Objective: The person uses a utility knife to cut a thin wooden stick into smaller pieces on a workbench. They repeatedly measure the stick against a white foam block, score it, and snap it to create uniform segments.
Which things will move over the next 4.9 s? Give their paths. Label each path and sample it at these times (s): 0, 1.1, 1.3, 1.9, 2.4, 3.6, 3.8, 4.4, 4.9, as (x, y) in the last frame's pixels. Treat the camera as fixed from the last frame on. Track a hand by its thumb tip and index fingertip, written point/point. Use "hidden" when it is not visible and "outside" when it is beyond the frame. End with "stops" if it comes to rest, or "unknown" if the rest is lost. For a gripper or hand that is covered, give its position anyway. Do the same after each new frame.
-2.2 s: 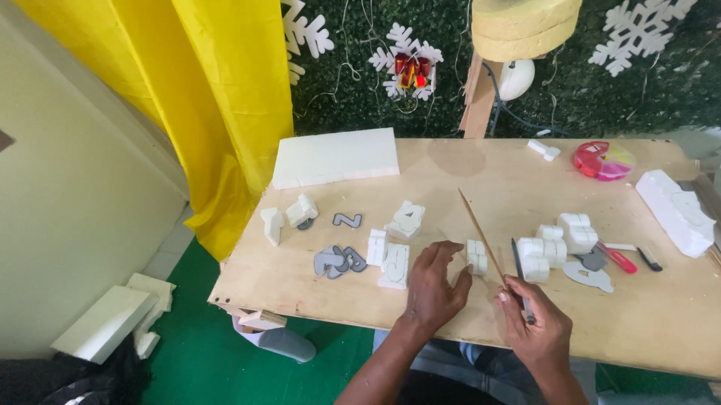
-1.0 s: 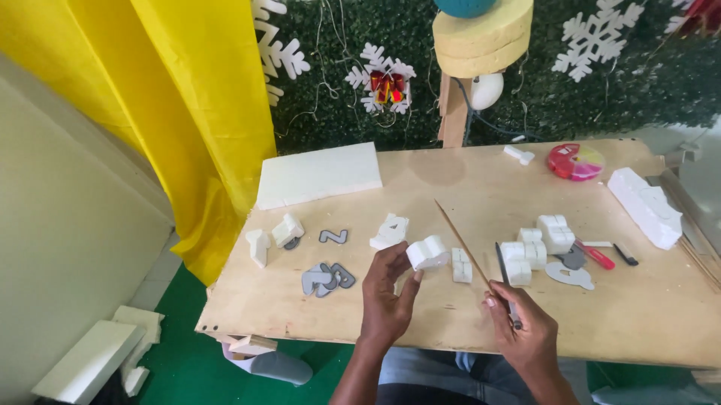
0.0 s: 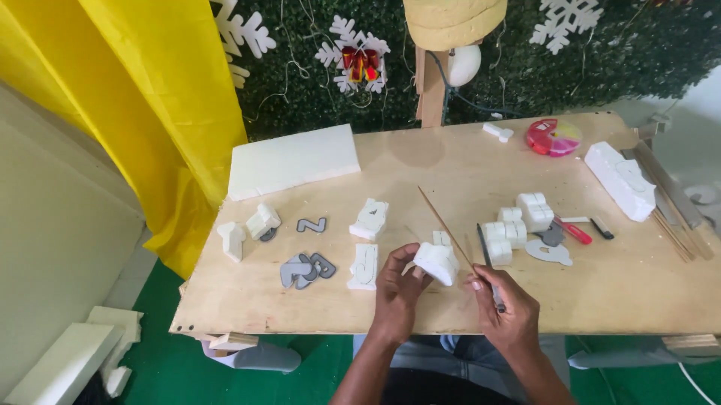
thin wooden skewer: (449, 234) (441, 235) (440, 238) (434, 238) (424, 239) (414, 234) (414, 232) (415, 222) (416, 221)
slim gray and black pen: (489, 267) (488, 268) (487, 268) (485, 269) (483, 270) (476, 271) (474, 273) stops
left hand: (421, 267)/(418, 250) (440, 282)/(411, 245) (440, 283)/(412, 248) (426, 266)/(419, 243) (428, 244)/(428, 240) (409, 221)/(405, 218) (412, 223)/(412, 215) (420, 236)/(416, 220) (426, 244)/(423, 219)
right hand: (474, 286)/(477, 269) (475, 285)/(475, 270) (474, 285)/(474, 270) (470, 287)/(471, 272) (467, 289)/(469, 276) (463, 295)/(463, 278) (463, 295)/(461, 278) (462, 296)/(458, 280) (458, 298)/(456, 280)

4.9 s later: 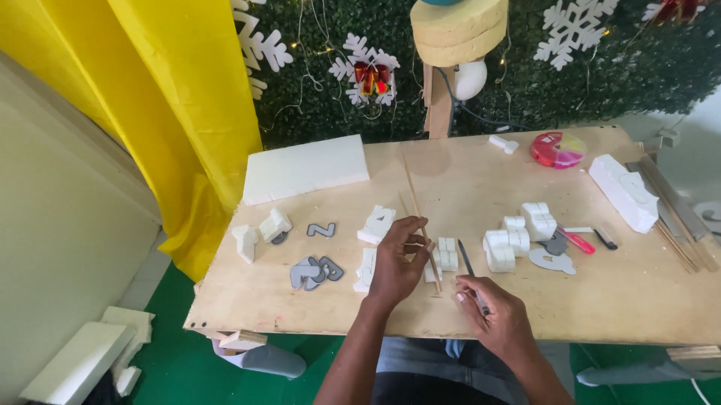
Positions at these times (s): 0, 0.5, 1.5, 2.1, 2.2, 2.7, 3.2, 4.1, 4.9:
slim gray and black pen: (472, 276) (472, 276) (454, 255) stops
right hand: (461, 298)/(460, 281) (460, 298)/(459, 283) (436, 291)/(439, 256) (435, 285)/(434, 253) (434, 282)/(431, 256) (437, 286)/(442, 255) stops

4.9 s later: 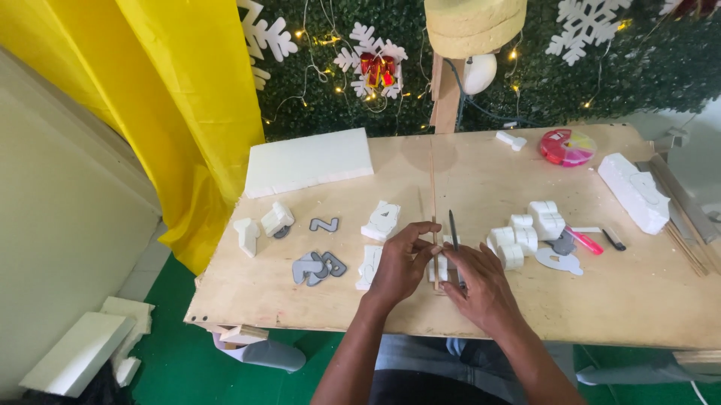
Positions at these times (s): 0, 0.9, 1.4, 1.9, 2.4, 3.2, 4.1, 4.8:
slim gray and black pen: (456, 249) (456, 249) (462, 248) (482, 280) (466, 281) (470, 267) (464, 271) (462, 273)
right hand: (443, 287)/(444, 252) (443, 287)/(442, 251) (451, 277)/(450, 249) (481, 282)/(475, 274) (464, 284)/(461, 276) (470, 271)/(472, 259) (457, 294)/(452, 271) (457, 294)/(451, 272)

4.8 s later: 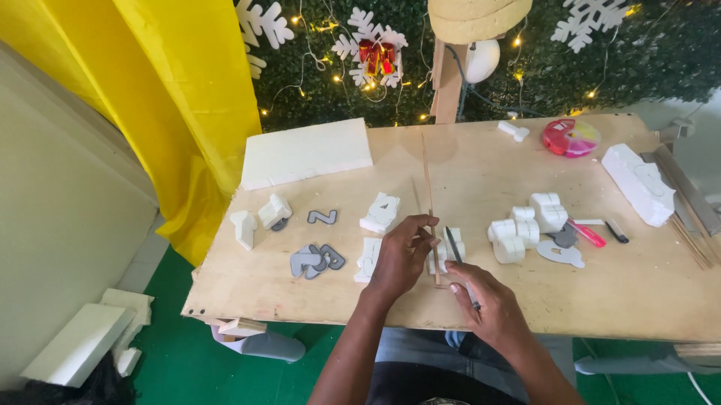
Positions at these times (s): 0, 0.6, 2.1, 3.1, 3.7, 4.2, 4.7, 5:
slim gray and black pen: (461, 267) (468, 275) (469, 307) (462, 265) (473, 262) (464, 264) (464, 264) (468, 272)
right hand: (455, 288)/(449, 266) (462, 294)/(453, 276) (461, 322)/(455, 305) (459, 269)/(451, 259) (467, 272)/(463, 254) (459, 274)/(453, 257) (459, 273)/(453, 257) (463, 281)/(457, 266)

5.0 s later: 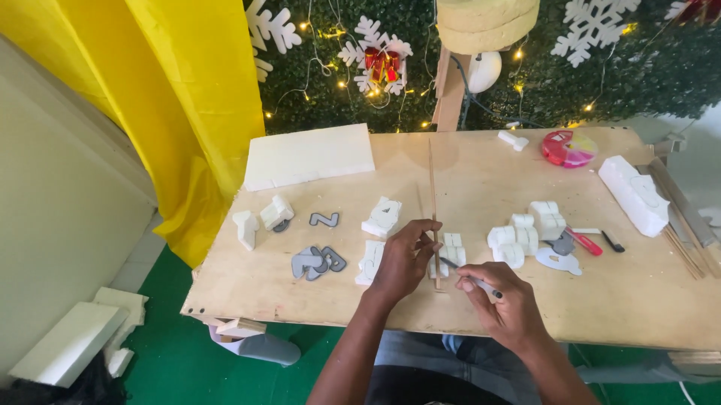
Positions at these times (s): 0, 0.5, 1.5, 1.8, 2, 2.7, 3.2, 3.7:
thin wooden skewer: (434, 214) (432, 208) (459, 234) (473, 236) (469, 236) (471, 238) (464, 243) (455, 251)
slim gray and black pen: (470, 277) (498, 284) (499, 293) (499, 287) (500, 289) (502, 290) (495, 290) (491, 290)
rounded white foam letter block: (438, 261) (438, 261) (438, 261) (438, 261) (436, 263) (452, 277) (464, 295) (465, 295)
left hand: (437, 244)/(438, 227) (438, 240)/(438, 222) (418, 263)/(420, 252) (434, 274)/(427, 241) (447, 279)/(430, 241) (459, 295)/(447, 259) (472, 325)/(461, 280) (454, 295)/(456, 275)
right hand: (465, 285)/(459, 271) (495, 294)/(487, 277) (482, 303)/(482, 290) (486, 300)/(488, 286) (485, 300)/(486, 287) (487, 301)/(488, 288) (483, 301)/(485, 288) (480, 301)/(481, 290)

